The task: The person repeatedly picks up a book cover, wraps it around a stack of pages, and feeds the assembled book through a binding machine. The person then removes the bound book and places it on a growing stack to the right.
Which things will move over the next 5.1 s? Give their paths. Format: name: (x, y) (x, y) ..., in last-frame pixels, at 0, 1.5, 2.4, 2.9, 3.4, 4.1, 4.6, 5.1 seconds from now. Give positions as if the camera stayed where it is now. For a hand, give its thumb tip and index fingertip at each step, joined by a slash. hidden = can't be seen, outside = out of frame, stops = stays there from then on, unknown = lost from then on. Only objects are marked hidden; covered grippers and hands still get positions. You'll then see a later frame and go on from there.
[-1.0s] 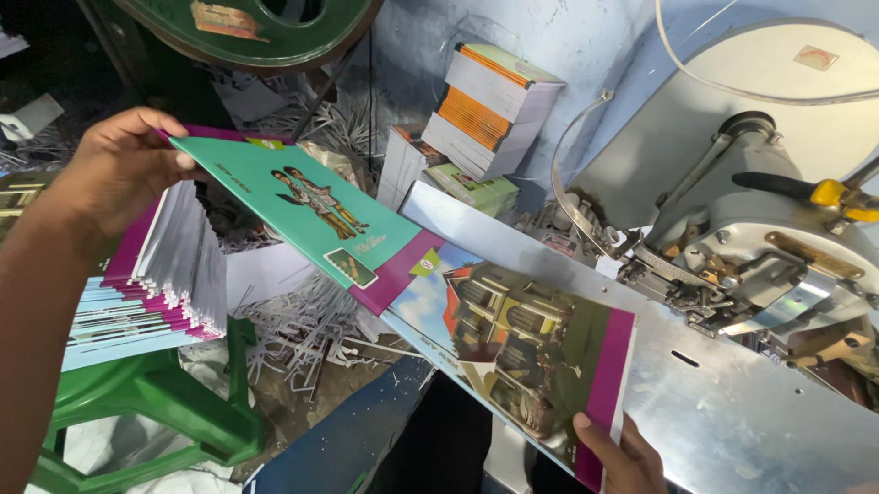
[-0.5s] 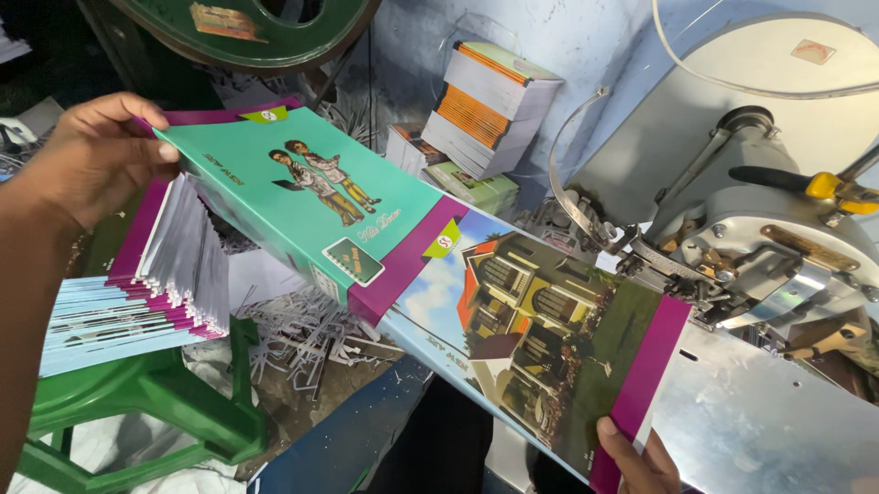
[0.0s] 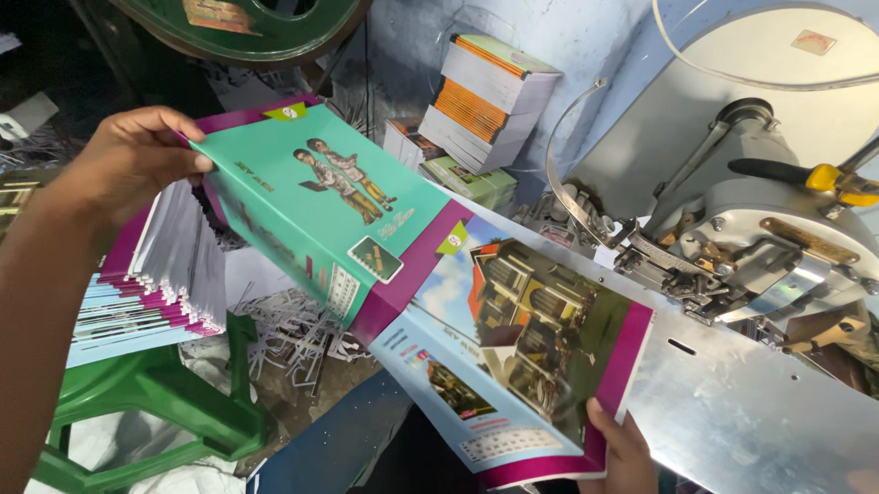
long book with teal, blue and purple cover: (407, 279) (438, 261) (460, 278) (464, 278) (478, 287) (494, 292) (497, 297) (499, 300)
left hand: (206, 159)/(204, 143) (318, 137)/(316, 123) (348, 156)/(349, 144) (357, 163)/(356, 152) (370, 168)/(371, 156) (383, 172)/(383, 163) (388, 176)/(388, 167) (389, 177)/(389, 166)
right hand: (596, 404)/(587, 383) (634, 326)/(630, 330) (653, 350)/(669, 372) (667, 352)/(681, 357) (707, 359)/(700, 363) (718, 352)/(727, 334) (719, 359)/(731, 333) (724, 360)/(734, 336)

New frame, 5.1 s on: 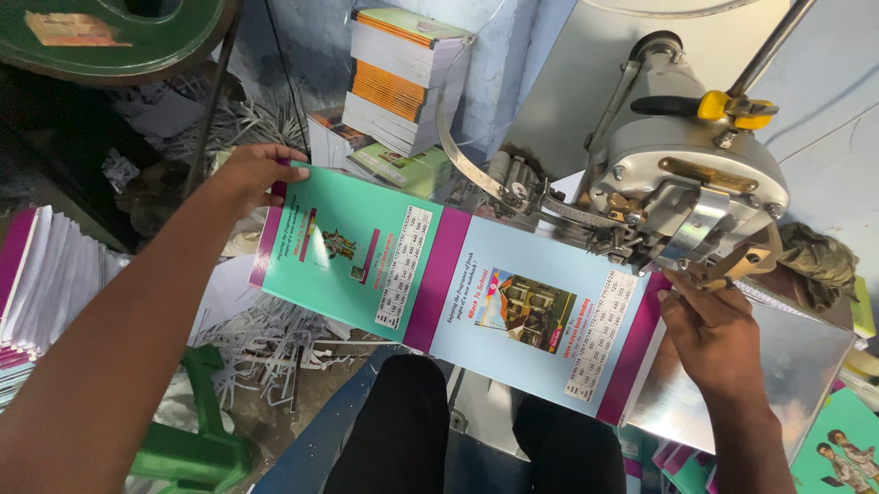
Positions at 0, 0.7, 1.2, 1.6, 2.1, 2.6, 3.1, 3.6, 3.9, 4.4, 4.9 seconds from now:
long book with teal, blue and purple cover: (438, 281) (449, 281) (464, 288) (486, 299) (504, 307) (519, 312) (539, 319) (556, 331) (565, 334) (572, 333) (602, 346)
left hand: (304, 174)/(302, 162) (314, 177)/(316, 164) (326, 187)/(311, 167) (348, 195)/(333, 174) (363, 201)/(349, 180) (377, 206)/(361, 185) (394, 213)/(380, 189) (410, 220)/(397, 196) (416, 222)/(401, 200) (423, 223)/(410, 200) (448, 235)/(428, 224)
right hand: (663, 298)/(670, 271) (646, 301)/(648, 269) (653, 308)/(664, 271) (678, 321)/(692, 287) (704, 328)/(720, 301) (652, 309)/(674, 277) (661, 313)/(671, 276) (682, 325)/(694, 296) (693, 326)/(711, 311) (669, 311)/(694, 294) (610, 301)/(659, 274)

